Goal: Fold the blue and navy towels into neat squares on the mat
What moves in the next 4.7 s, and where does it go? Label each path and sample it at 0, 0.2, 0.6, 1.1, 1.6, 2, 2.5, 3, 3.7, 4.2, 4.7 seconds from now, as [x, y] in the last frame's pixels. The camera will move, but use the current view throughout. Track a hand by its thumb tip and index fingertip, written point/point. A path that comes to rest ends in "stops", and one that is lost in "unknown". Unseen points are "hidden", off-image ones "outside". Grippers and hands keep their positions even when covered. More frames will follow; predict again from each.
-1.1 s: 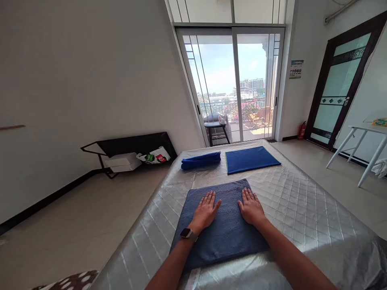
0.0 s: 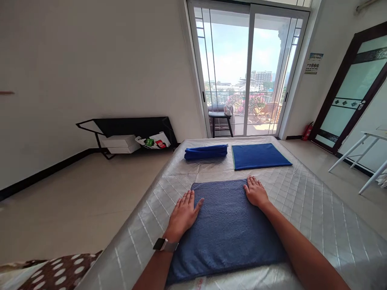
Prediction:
left hand: [202, 200]/[193, 191] [217, 202]/[212, 191] [244, 187]/[241, 179] [205, 189]/[197, 182] [207, 187]/[199, 181] [207, 187]/[199, 181] [209, 189]/[201, 181] [240, 204]/[236, 192] [218, 205]/[210, 194] [217, 205]/[209, 194] [256, 210]/[251, 197]
right hand: [244, 185]/[247, 176] [243, 185]/[246, 176] [245, 186]/[246, 177] [245, 185]/[247, 176] [247, 185]/[250, 177] [248, 195]/[251, 185] [247, 195]/[249, 184] [247, 195]/[249, 184] [252, 198]/[255, 188] [252, 210]/[256, 196] [253, 211]/[255, 197]

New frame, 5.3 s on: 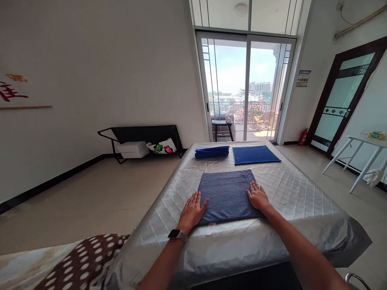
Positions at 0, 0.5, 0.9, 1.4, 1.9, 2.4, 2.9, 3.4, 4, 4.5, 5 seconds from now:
left hand: [207, 201]/[199, 193] [207, 201]/[198, 193] [248, 202]/[244, 192] [212, 210]/[207, 199] [215, 214]/[208, 202] [216, 214]/[209, 202] [219, 212]/[212, 200] [242, 185]/[238, 179] [212, 183]/[204, 179] [211, 185]/[204, 179] [236, 180]/[233, 174]
right hand: [247, 190]/[250, 182] [249, 204]/[251, 193] [248, 203]/[250, 193] [248, 204]/[250, 193] [250, 203]/[252, 193] [247, 188]/[249, 180] [244, 185]/[247, 178] [244, 185]/[247, 178] [244, 182]/[246, 176] [241, 175]/[244, 170] [241, 175]/[244, 170]

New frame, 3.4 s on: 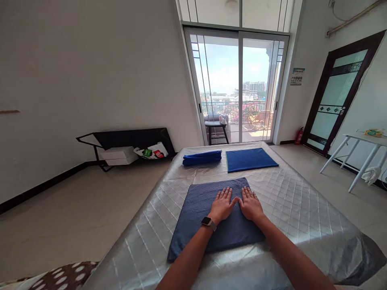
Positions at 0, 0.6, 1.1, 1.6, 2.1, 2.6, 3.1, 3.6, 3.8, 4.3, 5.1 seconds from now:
left hand: [236, 196]/[231, 188] [201, 195]/[193, 189] [200, 197]/[193, 190] [229, 191]/[226, 182] [208, 188]/[203, 184] [201, 189]/[194, 184] [200, 188]/[193, 183] [235, 201]/[231, 191] [225, 199]/[220, 190] [201, 203]/[193, 196] [199, 203]/[191, 196]
right hand: [239, 197]/[242, 187] [238, 193]/[241, 185] [235, 183]/[239, 177] [235, 184]/[239, 177] [234, 183]/[238, 177] [235, 183]/[239, 176] [236, 192]/[241, 183] unknown

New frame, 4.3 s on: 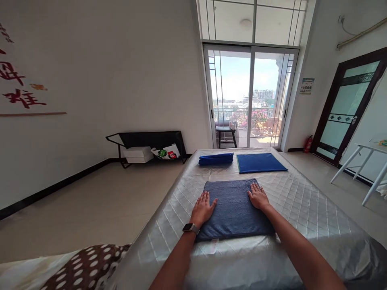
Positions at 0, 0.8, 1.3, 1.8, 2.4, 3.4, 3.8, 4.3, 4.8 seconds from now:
left hand: [216, 200]/[208, 194] [214, 200]/[206, 194] [255, 202]/[250, 195] [209, 215]/[202, 205] [211, 217]/[203, 206] [242, 223]/[239, 210] [213, 231]/[205, 217] [218, 232]/[208, 219] [236, 251]/[235, 227]
right hand: [248, 191]/[251, 184] [250, 201]/[254, 193] [253, 204]/[253, 193] [251, 201]/[254, 193] [256, 220]/[257, 207] [253, 220]/[255, 207] [254, 220]/[257, 207] [255, 208]/[256, 198] [249, 198]/[252, 190]

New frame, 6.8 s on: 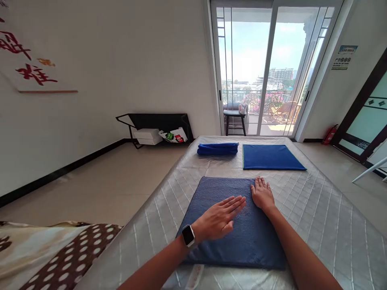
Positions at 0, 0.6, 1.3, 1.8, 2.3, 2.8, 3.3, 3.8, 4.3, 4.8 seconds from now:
left hand: [229, 220]/[246, 202] [200, 182]/[199, 176] [221, 200]/[227, 186] [219, 198]/[224, 187] [252, 215]/[253, 202] [199, 208]/[199, 195] [210, 209]/[209, 194] [234, 227]/[235, 210] [206, 234]/[207, 215] [231, 239]/[229, 218]
right hand: [251, 184]/[256, 177] [251, 185]/[255, 177] [252, 186]/[253, 176] [256, 210]/[259, 197] [257, 211]/[259, 197] [257, 210]/[259, 196] [258, 228]/[262, 210] [257, 228]/[261, 210] [260, 235]/[262, 216] unknown

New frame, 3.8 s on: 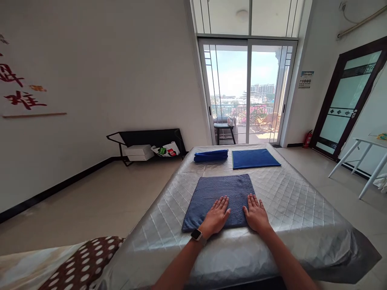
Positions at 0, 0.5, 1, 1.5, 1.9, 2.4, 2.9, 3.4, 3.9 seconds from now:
left hand: [227, 209]/[227, 199] [206, 218]/[206, 206] [225, 216]/[223, 204] [215, 212]/[212, 202] [205, 222]/[200, 209] [242, 196]/[239, 188] [210, 195]/[206, 188] [209, 196]/[204, 189] [246, 185]/[246, 178]

